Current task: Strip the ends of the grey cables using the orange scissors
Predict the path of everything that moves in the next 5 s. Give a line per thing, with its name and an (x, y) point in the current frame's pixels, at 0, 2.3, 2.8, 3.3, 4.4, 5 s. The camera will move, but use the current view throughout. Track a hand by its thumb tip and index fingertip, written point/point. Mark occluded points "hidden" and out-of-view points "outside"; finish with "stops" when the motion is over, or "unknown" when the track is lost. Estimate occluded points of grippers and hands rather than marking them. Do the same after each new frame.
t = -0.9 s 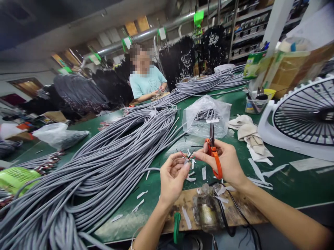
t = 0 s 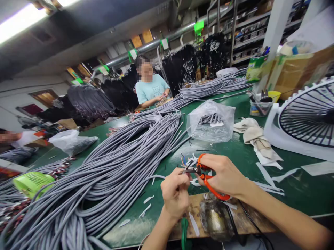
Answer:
orange-handled scissors: (206, 176) (228, 158) stops
grey cable: hidden (160, 199) (168, 196) hidden (185, 167) (182, 167)
left hand: (185, 179)/(190, 188) (143, 238)/outside unknown
right hand: (202, 174)/(204, 174) (197, 158)/(197, 160) (189, 175)/(188, 173) (198, 155)/(196, 153) (191, 159)/(190, 155) (192, 162)/(193, 170)

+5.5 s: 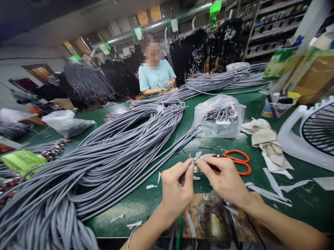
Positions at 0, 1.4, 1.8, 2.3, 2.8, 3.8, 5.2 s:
grey cable: (188, 169) (177, 165) (184, 163) (189, 169) (193, 169) (181, 169) (173, 155)
left hand: (193, 168)/(198, 163) (183, 154)/(189, 157) (190, 160)/(197, 161) (194, 166)/(199, 164) (191, 169)/(197, 165) (188, 163)/(192, 163) (181, 155)/(188, 160)
right hand: (197, 163)/(199, 175) (195, 175)/(196, 183) (198, 162)/(201, 171) (201, 168)/(201, 175) (199, 166)/(197, 171) (200, 163)/(198, 167) (197, 185)/(198, 183)

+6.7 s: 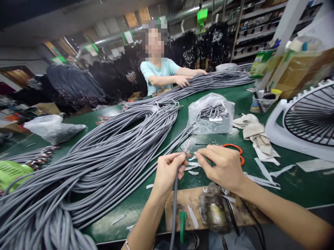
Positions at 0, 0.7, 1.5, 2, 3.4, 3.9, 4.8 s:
grey cable: (178, 170) (182, 163) (188, 158) (185, 163) (185, 161) (182, 158) (191, 163)
left hand: (187, 154)/(191, 155) (189, 158)/(191, 155) (192, 155)/(198, 154) (189, 161)/(193, 154) (187, 155)/(191, 166) (186, 157)/(188, 159) (192, 160)/(190, 172)
right hand: (198, 154)/(197, 156) (195, 160)/(194, 166) (201, 151)/(201, 160) (195, 164)/(192, 166) (192, 150)/(191, 159) (193, 147)/(197, 147) (192, 160)/(187, 155)

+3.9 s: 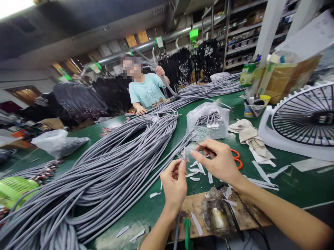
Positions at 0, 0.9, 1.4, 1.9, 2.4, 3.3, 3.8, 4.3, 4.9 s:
grey cable: (183, 163) (190, 168) (183, 166) (185, 163) (185, 174) (186, 168) (184, 167) (187, 172) (182, 168)
left hand: (186, 162)/(188, 164) (190, 164)/(190, 176) (184, 158)/(185, 169) (184, 161)/(187, 157) (192, 169)/(189, 172) (185, 167)/(184, 164) (183, 166)/(190, 161) (191, 170)/(194, 172) (186, 168)/(192, 162)
right hand: (191, 152)/(195, 152) (191, 164)/(186, 161) (193, 164)/(188, 166) (190, 155)/(188, 150) (195, 145)/(200, 157) (190, 165)/(187, 168) (193, 170)/(188, 174) (190, 158)/(191, 165) (188, 159)/(200, 173)

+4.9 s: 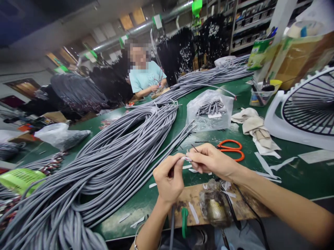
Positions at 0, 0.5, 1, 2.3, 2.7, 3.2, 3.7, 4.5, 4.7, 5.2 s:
orange-handled scissors: (227, 149) (227, 149) (227, 149) (207, 143) (209, 153) (198, 172) (203, 155) (198, 157) (199, 157) (211, 147)
grey cable: (178, 162) (180, 163) (175, 158) (174, 165) (184, 175) (174, 170) (177, 166) (186, 166) (186, 163) (186, 160)
left hand: (183, 162)/(189, 155) (187, 162)/(193, 159) (181, 157)/(184, 154) (176, 161)/(182, 162) (188, 172)/(198, 177) (177, 175)/(185, 184) (180, 164)/(179, 156) (189, 162)/(188, 153) (188, 160)/(188, 151) (191, 158)/(194, 160)
right hand: (184, 153)/(197, 167) (192, 152)/(195, 158) (186, 160)/(190, 166) (200, 146)/(203, 145) (195, 158)/(204, 152) (189, 175)/(198, 170) (190, 162)/(197, 156) (192, 158)/(196, 158) (191, 160)/(195, 157) (195, 154)/(205, 150)

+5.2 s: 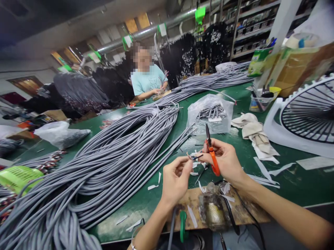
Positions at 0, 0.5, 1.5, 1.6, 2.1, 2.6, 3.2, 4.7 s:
orange-handled scissors: (211, 151) (205, 163) (199, 166) (201, 164) (198, 171) (214, 150) (229, 156) (229, 156)
grey cable: (185, 163) (177, 167) (177, 166) (175, 166) (180, 170) (174, 164) (214, 245) (214, 245)
left hand: (191, 161)/(194, 163) (184, 166)/(184, 162) (179, 164)/(183, 162) (179, 164)/(181, 162) (183, 170)/(188, 166) (181, 161)/(182, 161) (165, 183)/(169, 181) (187, 162)/(193, 156)
right hand: (196, 157)/(205, 153) (191, 164)/(201, 162) (194, 165)/(200, 165) (194, 164)/(202, 164) (197, 171)/(197, 168) (209, 148)/(214, 152) (198, 172)/(198, 176) (183, 162)/(182, 165)

